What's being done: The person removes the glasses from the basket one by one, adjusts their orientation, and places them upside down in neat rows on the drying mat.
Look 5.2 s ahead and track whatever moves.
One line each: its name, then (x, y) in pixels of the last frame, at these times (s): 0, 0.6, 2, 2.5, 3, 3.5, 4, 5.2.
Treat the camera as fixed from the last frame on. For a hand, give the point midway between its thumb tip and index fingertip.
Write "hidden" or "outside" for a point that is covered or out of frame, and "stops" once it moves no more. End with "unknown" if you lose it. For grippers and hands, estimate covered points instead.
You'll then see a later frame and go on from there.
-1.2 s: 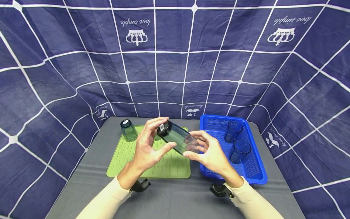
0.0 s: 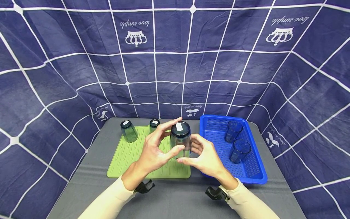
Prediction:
dark translucent drinking glass: (180, 140) (181, 140) (179, 136) (177, 134) (177, 132) (176, 130) (176, 129) (177, 127)
left hand: (178, 134) (180, 137) (177, 132) (175, 129) (174, 128) (175, 126) (175, 125) (177, 123)
right hand: (178, 151) (179, 150) (181, 144) (185, 141) (192, 139) (200, 137) (207, 136) (221, 135)

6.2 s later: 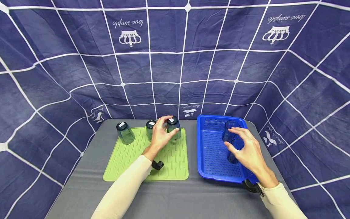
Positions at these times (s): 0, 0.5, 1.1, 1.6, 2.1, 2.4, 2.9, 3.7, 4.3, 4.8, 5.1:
right hand: (227, 137) (229, 138) (231, 140) (232, 142) (232, 145) (233, 146) (234, 146) (234, 147) (232, 146) (230, 145) (229, 144)

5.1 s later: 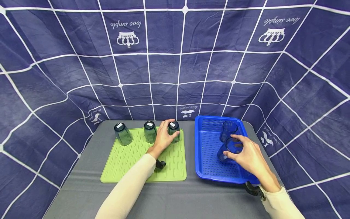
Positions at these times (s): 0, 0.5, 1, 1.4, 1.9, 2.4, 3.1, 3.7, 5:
dark translucent drinking glass: (230, 150) (228, 148) (228, 148) (225, 147) (222, 146) (220, 146) (218, 145) (217, 144) (207, 144)
right hand: (227, 145) (226, 144) (224, 144) (223, 143) (220, 143) (218, 142) (216, 141) (216, 141) (208, 140)

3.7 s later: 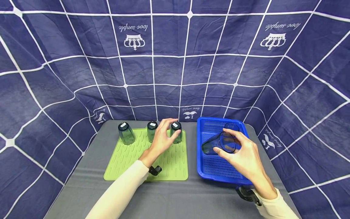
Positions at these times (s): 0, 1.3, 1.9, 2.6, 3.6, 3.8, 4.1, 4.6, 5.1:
dark translucent drinking glass: (219, 144) (209, 143) (204, 143) (200, 143) (194, 144) (192, 144) (192, 144) stops
left hand: (177, 126) (175, 130) (175, 133) (178, 139) (183, 145) stops
right hand: (218, 140) (210, 140) (206, 140) (202, 140) (197, 141) stops

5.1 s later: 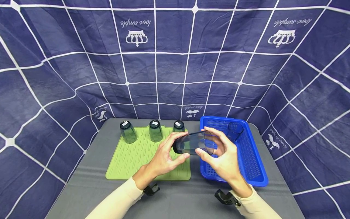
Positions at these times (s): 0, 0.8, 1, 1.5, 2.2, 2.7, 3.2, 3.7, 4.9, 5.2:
dark translucent drinking glass: (194, 144) (191, 145) (190, 146) (186, 148) stops
left hand: (187, 146) (185, 147) (184, 147) (179, 148) (177, 147) (176, 145) (176, 144) (176, 142) (180, 141) (180, 141)
right hand: (200, 141) (199, 142) (198, 143) (197, 147) (198, 148) (198, 150) (196, 152) (194, 153) (190, 157) (188, 158)

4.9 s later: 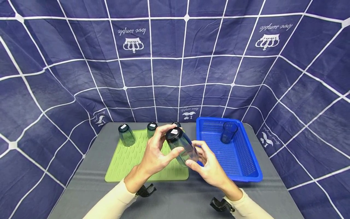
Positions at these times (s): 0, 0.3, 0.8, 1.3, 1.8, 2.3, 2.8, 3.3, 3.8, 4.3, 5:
dark translucent drinking glass: (182, 146) (181, 146) (181, 145) (180, 142) (180, 143) (178, 143) (177, 143) (175, 143) (172, 143) (169, 143) (166, 144)
left hand: (176, 138) (176, 139) (179, 138) (180, 135) (182, 138) (181, 138) (179, 138) (177, 137) (174, 137) (171, 137) (167, 138)
right hand: (186, 155) (184, 155) (183, 152) (180, 150) (176, 150) (175, 150) (175, 151) (176, 148) (179, 147) (181, 146) (186, 144)

